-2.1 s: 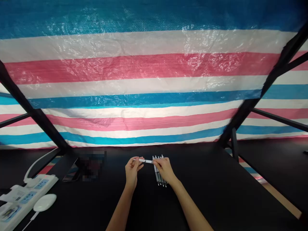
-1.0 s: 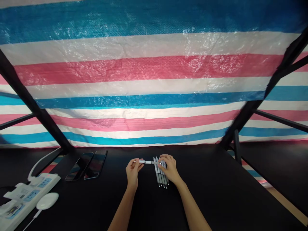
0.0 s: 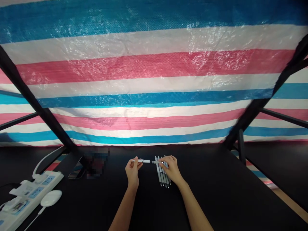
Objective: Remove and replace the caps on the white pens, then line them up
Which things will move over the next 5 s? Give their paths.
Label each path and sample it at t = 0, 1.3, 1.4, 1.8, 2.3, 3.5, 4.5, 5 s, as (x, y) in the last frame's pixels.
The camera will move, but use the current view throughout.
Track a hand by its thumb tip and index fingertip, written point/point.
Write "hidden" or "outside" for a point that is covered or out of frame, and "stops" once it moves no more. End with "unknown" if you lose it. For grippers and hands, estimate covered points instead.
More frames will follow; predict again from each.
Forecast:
white pen with grey grip: (148, 161) (142, 160) (142, 160) (148, 161) stops

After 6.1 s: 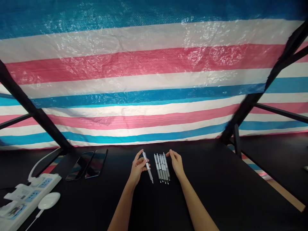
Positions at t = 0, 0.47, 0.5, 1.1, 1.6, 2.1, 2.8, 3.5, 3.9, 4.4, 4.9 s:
white pen with grey grip: (148, 167) (147, 169) (147, 169) (146, 168) (146, 168) (140, 166) (137, 166) (137, 167) (137, 168) (137, 164) (136, 161)
white pen with grey grip: (167, 166) (167, 166) (167, 166) (167, 166) (167, 166) (167, 166) (167, 166) (167, 166) (168, 165) (163, 156) (153, 160)
left hand: (147, 158)/(143, 149) (147, 159)/(145, 150) (147, 159)/(145, 150) (145, 158)/(143, 149) (145, 158)/(143, 150) (141, 157)/(138, 153) (139, 159)/(138, 157) (139, 159)/(137, 157) (139, 156)/(138, 155) (143, 157)/(142, 153) (147, 160)/(150, 159)
right hand: (171, 149)/(167, 156) (177, 147)/(172, 153) (178, 147)/(172, 152) (175, 147)/(171, 153) (175, 148)/(171, 153) (174, 147)/(170, 154) (171, 149)/(168, 156) (166, 157)/(166, 157) (167, 158)/(169, 161) (163, 154)/(161, 155) (157, 159)/(155, 158)

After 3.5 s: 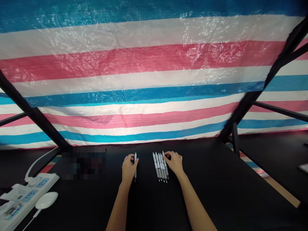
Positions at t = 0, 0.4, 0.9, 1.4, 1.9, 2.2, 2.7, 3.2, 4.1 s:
white pen with grey grip: (166, 165) (167, 164) (162, 155) (152, 159) stops
left hand: (137, 158)/(136, 156) (138, 155)/(137, 154) (142, 156)/(141, 152) (146, 159)/(149, 157) (141, 157)/(143, 157) (140, 156)/(141, 163) (139, 155)/(138, 163) (143, 159)/(145, 157) (138, 157)/(141, 162)
right hand: (165, 156)/(164, 156) (165, 157)/(167, 160) (161, 153)/(159, 154) (155, 158)/(154, 157) (161, 154)/(160, 161) (160, 155)/(161, 162) (159, 154)/(156, 158) (161, 154)/(162, 162) (157, 156)/(155, 160)

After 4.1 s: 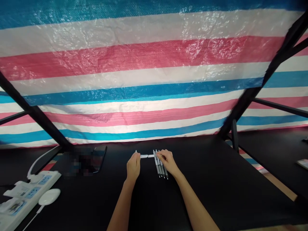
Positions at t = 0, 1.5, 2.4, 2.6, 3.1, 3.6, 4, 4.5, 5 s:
white pen with grey grip: (151, 156) (150, 156) (148, 156) (149, 157) (145, 155) stops
left hand: (138, 155)/(140, 160) (138, 154)/(139, 161) (136, 154)/(139, 158) (137, 154)/(140, 158) (134, 153)/(136, 159) (133, 152)/(135, 160) stops
right hand: (156, 154)/(154, 158) (160, 153)/(159, 160) (158, 155)/(157, 153) (157, 156)/(157, 160) (162, 152)/(160, 152) (166, 149)/(164, 151) (168, 148)/(165, 151) stops

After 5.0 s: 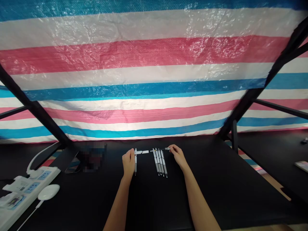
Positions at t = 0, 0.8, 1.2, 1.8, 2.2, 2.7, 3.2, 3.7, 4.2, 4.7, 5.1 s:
white pen with grey grip: (144, 152) (147, 153) (148, 153) (151, 153) (151, 152) (151, 153) (152, 152) (152, 151) (152, 152) (152, 154) (152, 155)
left hand: (133, 150)/(134, 158) (136, 150)/(137, 158) (137, 150)/(138, 158) (141, 151)/(142, 157) (141, 153)/(144, 151) (140, 151)/(140, 159) (143, 153)/(143, 152) (140, 150)/(143, 155) (143, 151)/(143, 151) (145, 154)/(144, 150) (145, 155)/(145, 153)
right hand: (170, 147)/(168, 150) (167, 148)/(164, 150) (165, 148)/(163, 151) (160, 150)/(158, 154) (161, 150)/(162, 158) (160, 150)/(158, 154) (162, 149)/(161, 156) (162, 149)/(160, 154) (161, 151)/(159, 150) stops

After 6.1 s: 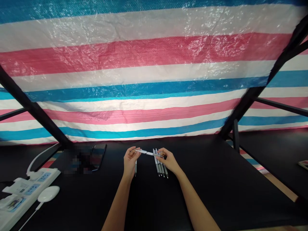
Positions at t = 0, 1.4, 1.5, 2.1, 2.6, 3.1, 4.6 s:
white pen with grey grip: (149, 153) (144, 158) (144, 158) (144, 166) (143, 166) (143, 167) (132, 163)
left hand: (139, 151)/(135, 148) (144, 151)/(132, 143) (145, 151)/(133, 143) (147, 154)/(143, 147) (147, 154)/(142, 145) (148, 154)/(145, 148) (132, 154)/(133, 151)
right hand: (156, 156)/(157, 154) (149, 160)/(150, 168) (149, 161)/(150, 168) (169, 145)/(167, 147) stops

